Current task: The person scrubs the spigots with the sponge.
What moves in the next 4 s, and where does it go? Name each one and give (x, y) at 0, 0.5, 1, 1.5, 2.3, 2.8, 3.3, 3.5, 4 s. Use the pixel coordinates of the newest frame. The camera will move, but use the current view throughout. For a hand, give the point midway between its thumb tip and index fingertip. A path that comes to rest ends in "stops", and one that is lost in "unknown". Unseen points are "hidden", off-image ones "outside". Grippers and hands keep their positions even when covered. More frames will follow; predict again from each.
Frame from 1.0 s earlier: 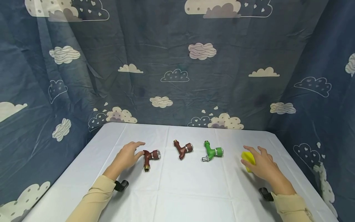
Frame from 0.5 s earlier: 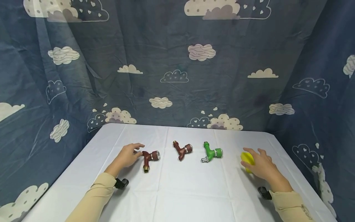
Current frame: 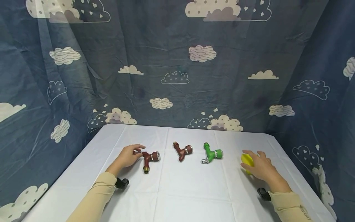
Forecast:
yellow sponge: (247, 161) (247, 161) (247, 162) (249, 165) (252, 175) (250, 176) (244, 174) (241, 173) (234, 169)
right hand: (247, 157) (248, 158) (249, 158) (250, 157) (250, 167) (248, 168) (242, 167) (238, 166) (231, 164)

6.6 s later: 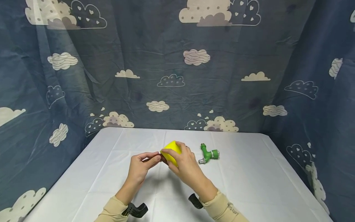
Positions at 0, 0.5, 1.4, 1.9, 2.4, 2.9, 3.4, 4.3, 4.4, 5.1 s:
brown spigot: (163, 158) (161, 152) (160, 150) (161, 152) (160, 153) (159, 155) (160, 149) (158, 149) (158, 149) (160, 153)
left hand: (165, 154) (162, 152) (158, 149) (161, 151) (167, 154) (164, 152) (160, 149) (156, 147) (156, 148) (158, 152)
right hand: (170, 156) (170, 159) (176, 156) (173, 152) (169, 152) (167, 155) (169, 158) (176, 157) (176, 156) (176, 150)

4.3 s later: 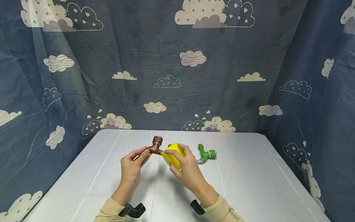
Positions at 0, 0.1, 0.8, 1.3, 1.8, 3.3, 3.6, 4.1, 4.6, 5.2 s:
brown spigot: (155, 149) (155, 149) (157, 153) (161, 157) hidden (152, 147) (152, 148) (152, 148) (157, 148) (160, 159)
yellow sponge: (173, 155) (174, 155) (174, 151) (171, 149) (165, 153) (173, 157) (173, 155) (173, 152) (168, 152) (169, 147)
left hand: (154, 148) (154, 149) (155, 152) (160, 155) (161, 154) (150, 147) (149, 147) (150, 152) (157, 153) (162, 158)
right hand: (173, 157) (173, 156) (173, 150) (171, 149) (165, 155) (174, 158) (174, 153) (174, 150) (168, 153) (168, 150)

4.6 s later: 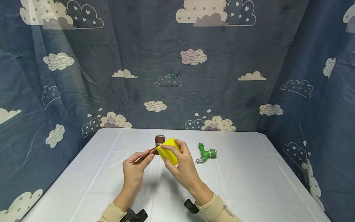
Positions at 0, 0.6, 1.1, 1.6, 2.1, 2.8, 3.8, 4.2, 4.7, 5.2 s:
brown spigot: (158, 147) (160, 157) (159, 163) (155, 172) (154, 166) (156, 151) (163, 147) (162, 148) (162, 148) (158, 149)
yellow sponge: (169, 151) (169, 146) (169, 152) (172, 160) (173, 153) (173, 151) (175, 147) (173, 147) (171, 147) (168, 149)
left hand: (157, 152) (162, 157) (159, 161) (156, 166) (152, 159) (154, 150) (165, 152) (165, 153) (167, 153) (168, 156)
right hand: (169, 152) (168, 149) (169, 153) (173, 154) (180, 146) (181, 145) (181, 141) (179, 145) (178, 144) (173, 147)

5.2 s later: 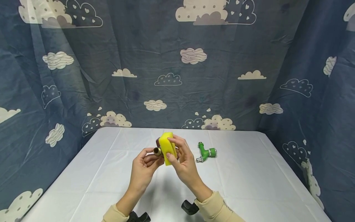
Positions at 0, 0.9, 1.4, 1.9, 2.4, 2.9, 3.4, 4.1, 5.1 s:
brown spigot: (158, 149) (151, 154) (155, 146) (159, 138) (157, 141) (160, 140) (162, 141) (160, 142) (159, 140)
yellow sponge: (168, 148) (165, 150) (165, 151) (167, 150) (171, 149) (176, 146) (177, 146) (176, 144) (172, 152)
left hand: (168, 155) (164, 153) (163, 154) (158, 152) (151, 148) (154, 148) (159, 149) stops
right hand: (173, 146) (167, 152) (167, 154) (168, 154) (172, 152) (179, 142) (180, 144) (185, 138) (179, 144)

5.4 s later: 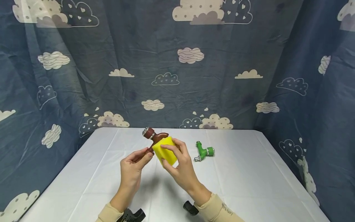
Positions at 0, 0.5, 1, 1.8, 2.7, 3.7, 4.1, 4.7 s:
brown spigot: (156, 138) (158, 143) (158, 150) (136, 149) (124, 155) stops
yellow sponge: (165, 151) (168, 150) (181, 145) (194, 148) (209, 151) (216, 154) (217, 155) (219, 156)
left hand: (155, 151) (160, 155) (154, 158) (134, 155) (125, 158) (121, 160) stops
right hand: (168, 152) (171, 154) (182, 149) (194, 150) (208, 153) (215, 155) (217, 155) (218, 157)

